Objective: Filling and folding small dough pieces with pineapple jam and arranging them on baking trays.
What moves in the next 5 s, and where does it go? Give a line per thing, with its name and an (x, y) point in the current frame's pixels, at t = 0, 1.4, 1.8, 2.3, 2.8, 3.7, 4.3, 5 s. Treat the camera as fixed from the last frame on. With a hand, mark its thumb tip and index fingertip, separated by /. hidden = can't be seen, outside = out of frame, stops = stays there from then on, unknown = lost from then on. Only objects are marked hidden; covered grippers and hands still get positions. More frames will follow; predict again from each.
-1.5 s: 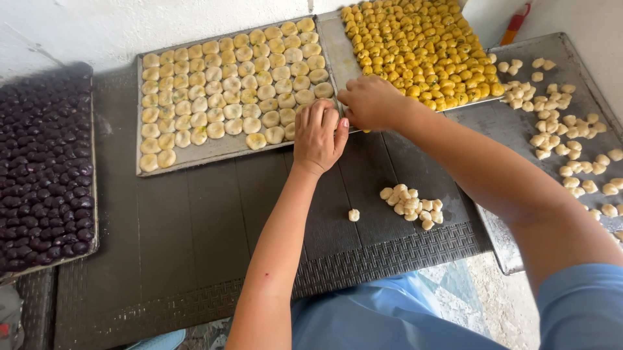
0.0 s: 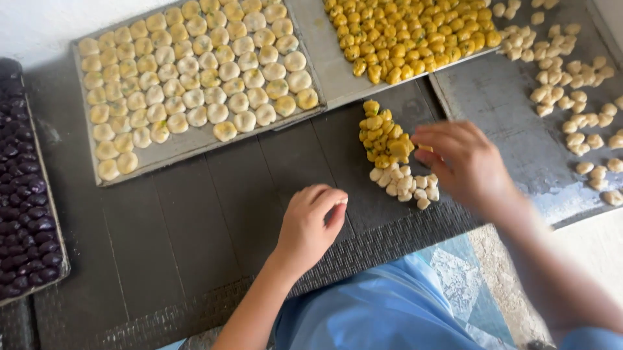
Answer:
small pale dough piece: (344, 201) (324, 222) (324, 223) (323, 222) (324, 226) (327, 198) (322, 210) (324, 215)
yellow jam ball: hidden (413, 158) (410, 162) (405, 157) (322, 223) hidden hidden hidden
left hand: (340, 203)/(344, 203) (336, 255)/(323, 219) (332, 255)/(322, 223) (330, 251)/(323, 232) (315, 223)/(315, 223) (325, 210)/(313, 199) (317, 215)/(318, 212) (307, 222)/(285, 205)
right hand: (417, 155)/(414, 141) (414, 164)/(411, 151) (404, 178)/(404, 157) (407, 172)/(403, 146) (332, 233)/(321, 225) (329, 201)/(325, 195) (323, 208)/(307, 203) (321, 226)/(319, 193)

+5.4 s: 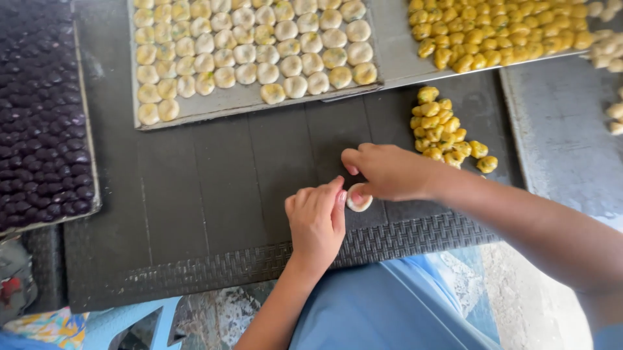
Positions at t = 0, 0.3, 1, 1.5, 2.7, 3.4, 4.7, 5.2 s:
small pale dough piece: (359, 197) (362, 199) (273, 138) stops
yellow jam ball: (487, 164) (487, 164) (487, 164) (487, 164) (364, 202) hidden hidden hidden
left hand: (343, 193)/(343, 181) (363, 199)/(354, 199) (346, 206)/(352, 197) (374, 238)/(359, 194) (357, 207)/(356, 202) (364, 206)/(355, 191) (336, 204)/(337, 189) (348, 211)/(350, 213)
right hand: (352, 202)/(351, 174) (493, 183)/(486, 168) (422, 196)/(409, 185) (365, 233)/(366, 194) (366, 202)/(361, 194) (366, 197)/(363, 186) (349, 206)/(344, 172) (473, 163)/(470, 151)

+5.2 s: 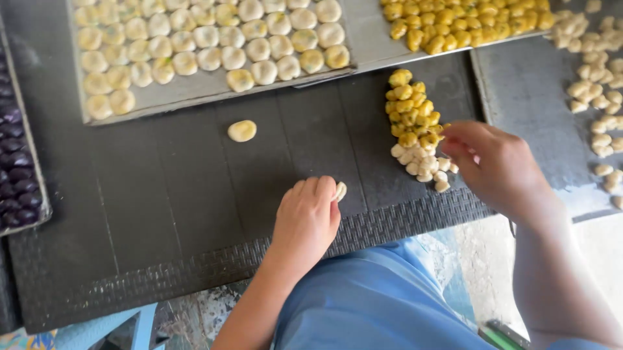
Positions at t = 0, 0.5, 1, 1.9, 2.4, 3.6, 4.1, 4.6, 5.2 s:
small pale dough piece: (339, 192) (183, 115) stops
small pale dough piece: hidden hidden (339, 187) (336, 184) (341, 189) (329, 180) (331, 183) (335, 184) (179, 126)
yellow jam ball: (451, 132) (451, 132) (451, 132) (395, 161) (342, 186) hidden hidden hidden hidden
left hand: (326, 202)/(327, 204) (264, 178)/(270, 172) (349, 224)/(334, 181) (335, 187)/(330, 171) (338, 201)/(334, 191) (335, 186)/(332, 188) (338, 195)/(316, 178) (329, 181)/(322, 173) (233, 164)/(217, 150)
right hand: (446, 147)/(443, 135) (436, 175)/(435, 165) (341, 222)/(338, 188) (383, 173)/(388, 151) (340, 186)/(337, 160) (342, 176)/(331, 164) (328, 188)/(323, 159) (347, 155)/(332, 134) (458, 173)/(462, 153)

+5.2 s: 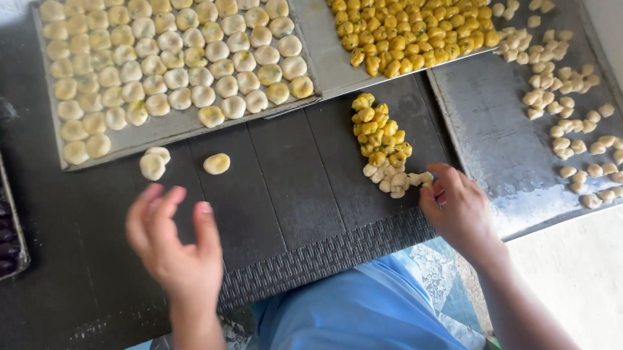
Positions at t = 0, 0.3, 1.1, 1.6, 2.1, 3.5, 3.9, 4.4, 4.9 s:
small pale dough piece: (426, 178) (335, 196) (311, 210) (309, 212) (309, 213) (302, 208) (305, 208) (313, 211) (193, 119)
yellow jam ball: hidden (400, 152) (404, 152) (386, 162) (309, 209) hidden hidden hidden hidden
left hand: (197, 204)/(179, 192) (294, 210)/(302, 200) (321, 247)/(305, 208) (320, 233)/(311, 215) (311, 222)/(303, 212) (299, 207)/(301, 204) (280, 216)/(284, 201) (310, 220)/(302, 212) (132, 176)/(122, 152)
right hand: (426, 190)/(428, 171) (338, 204)/(331, 194) (422, 153)/(407, 133) (388, 174)/(385, 160) (309, 211)/(304, 188) (307, 204)/(297, 200) (303, 214)/(296, 179) (320, 184)/(314, 178) (186, 119)/(178, 105)

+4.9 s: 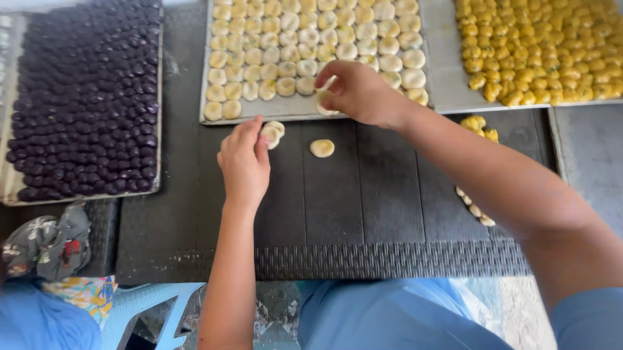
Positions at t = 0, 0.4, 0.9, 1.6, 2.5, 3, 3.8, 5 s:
small pale dough piece: (322, 148) (322, 148) (322, 148) (322, 148) (262, 110) (262, 106) hidden (262, 92)
small pale dough piece: (275, 128) (275, 128) (275, 128) (275, 128) (245, 111) (246, 111) stops
small pale dough piece: (270, 138) (273, 141) (286, 103) (271, 96) stops
small pale dough piece: (327, 103) (304, 98) (292, 92) stops
left hand: (261, 139)/(260, 118) (273, 144)/(262, 130) (287, 105)/(283, 95) (270, 108)/(268, 85) (250, 111)/(244, 100) (254, 115)/(248, 106) (331, 117)/(328, 90) (363, 90)/(364, 59)
right hand: (322, 101)/(318, 89) (301, 109)/(301, 93) (314, 108)/(316, 84) (319, 130)/(319, 129) (261, 109)/(258, 98) (266, 115)/(273, 99) (333, 133)/(346, 96) (368, 117)/(383, 68)

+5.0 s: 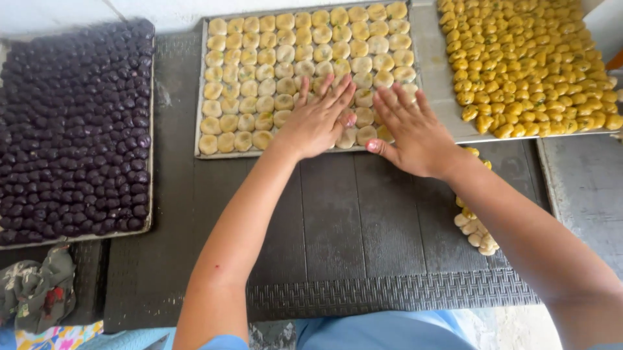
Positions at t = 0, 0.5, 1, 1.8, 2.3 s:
left hand: (356, 120)/(356, 88) (376, 111)/(377, 87) (354, 75)/(346, 50) (274, 89)/(264, 65) (279, 106)/(270, 80)
right hand: (363, 148)/(375, 98) (380, 110)/(389, 75) (358, 50)/(375, 14) (316, 101)/(326, 66) (293, 89)/(301, 59)

